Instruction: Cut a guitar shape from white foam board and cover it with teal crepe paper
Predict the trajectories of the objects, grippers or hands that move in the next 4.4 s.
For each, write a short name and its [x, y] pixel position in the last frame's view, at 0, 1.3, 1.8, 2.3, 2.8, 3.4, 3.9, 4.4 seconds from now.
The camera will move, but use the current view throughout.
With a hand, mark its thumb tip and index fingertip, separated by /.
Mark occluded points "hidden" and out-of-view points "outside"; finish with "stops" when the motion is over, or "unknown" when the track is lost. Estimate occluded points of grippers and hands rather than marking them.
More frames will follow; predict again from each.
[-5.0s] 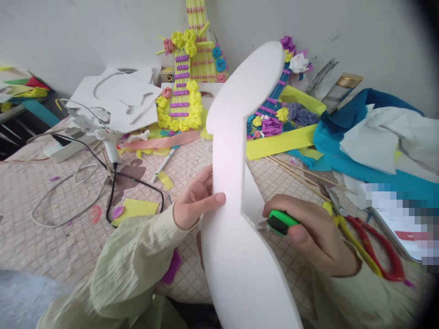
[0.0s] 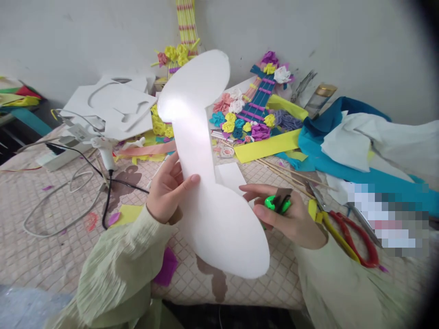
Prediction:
white foam board guitar cutout: [206, 178] [224, 195] [224, 195] [224, 195] [224, 195] [224, 195] [224, 195] [230, 218]
green and black utility knife: [279, 201] [304, 191] [272, 245] [185, 186] [137, 174] stops
left hand: [200, 176]/[188, 145] [228, 208]/[232, 186] [291, 325]/[265, 246] [183, 220]/[180, 202] [136, 184]/[129, 172] [166, 253]/[179, 252] [193, 196]/[194, 178] [193, 213]/[192, 195]
right hand: [254, 209]/[241, 192] [307, 172]/[301, 152] [273, 231]/[261, 203] [275, 244]/[262, 221] [295, 238]/[284, 226] [282, 234]/[273, 226] [278, 237]/[272, 224] [280, 236]/[274, 222]

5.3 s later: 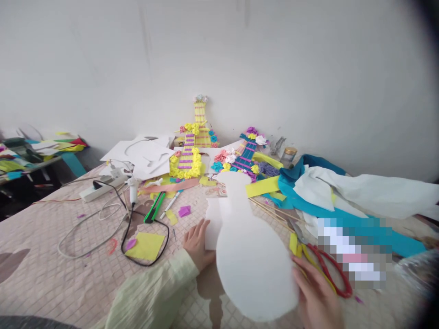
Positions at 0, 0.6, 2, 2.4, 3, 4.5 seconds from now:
white foam board guitar cutout: [250, 247] [222, 248] [220, 231] stops
white crepe paper sheet: [360, 192] [360, 192] [360, 192] [360, 192] [360, 192] [392, 199]
left hand: [213, 249]/[208, 221] [210, 246]/[220, 242] unknown
right hand: [287, 266]/[287, 256] [261, 266]/[260, 273] unknown

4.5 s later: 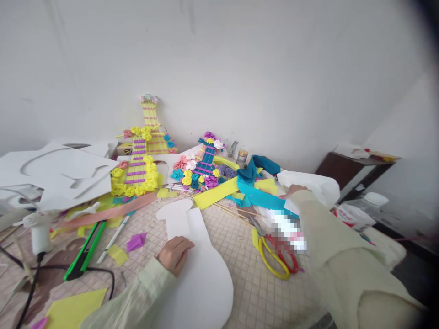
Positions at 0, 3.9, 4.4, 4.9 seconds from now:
teal crepe paper sheet: [257, 167] [273, 126] hidden hidden
white crepe paper sheet: [310, 186] [316, 201] stops
left hand: [185, 247]/[194, 247] [187, 251]/[195, 252] [175, 235]/[169, 215] unknown
right hand: [284, 183]/[286, 179] [287, 107]/[284, 104] unknown

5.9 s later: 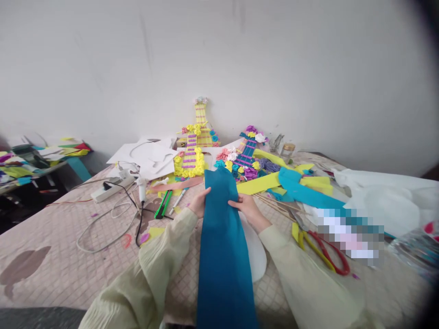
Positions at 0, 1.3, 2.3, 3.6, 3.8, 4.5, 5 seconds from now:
teal crepe paper sheet: [225, 251] [228, 225] [235, 246] [230, 245] [230, 244] [240, 245] [245, 250]
left hand: [213, 188]/[224, 190] [203, 178]/[201, 161] [232, 220]/[229, 202] [202, 231]/[196, 214] [208, 229]/[199, 209] [225, 203]/[229, 200] [215, 201]/[218, 198]
right hand: [228, 203]/[228, 198] [249, 184]/[247, 179] [226, 213]/[225, 201] [256, 231]/[257, 229] [257, 232]/[257, 229] [259, 233]/[258, 231] [264, 230]/[262, 231]

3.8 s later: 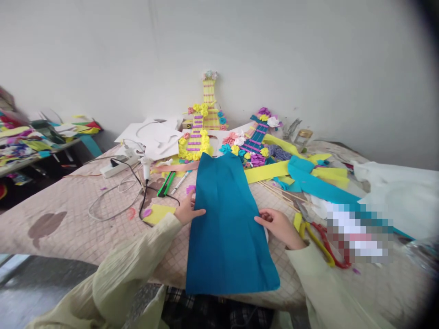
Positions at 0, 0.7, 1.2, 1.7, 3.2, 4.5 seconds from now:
teal crepe paper sheet: [228, 226] [237, 227] [242, 232] [225, 229] [211, 233] [219, 229]
left hand: [207, 210]/[200, 191] [226, 187]/[231, 184] [215, 184]/[219, 181] [186, 186]/[185, 179] [179, 203]/[178, 189] [234, 232]/[232, 205]
right hand: [256, 218]/[257, 215] [258, 218]/[257, 216] [263, 216]/[262, 217] [264, 219]/[262, 218] [252, 220]/[247, 208] [235, 219]/[234, 201]

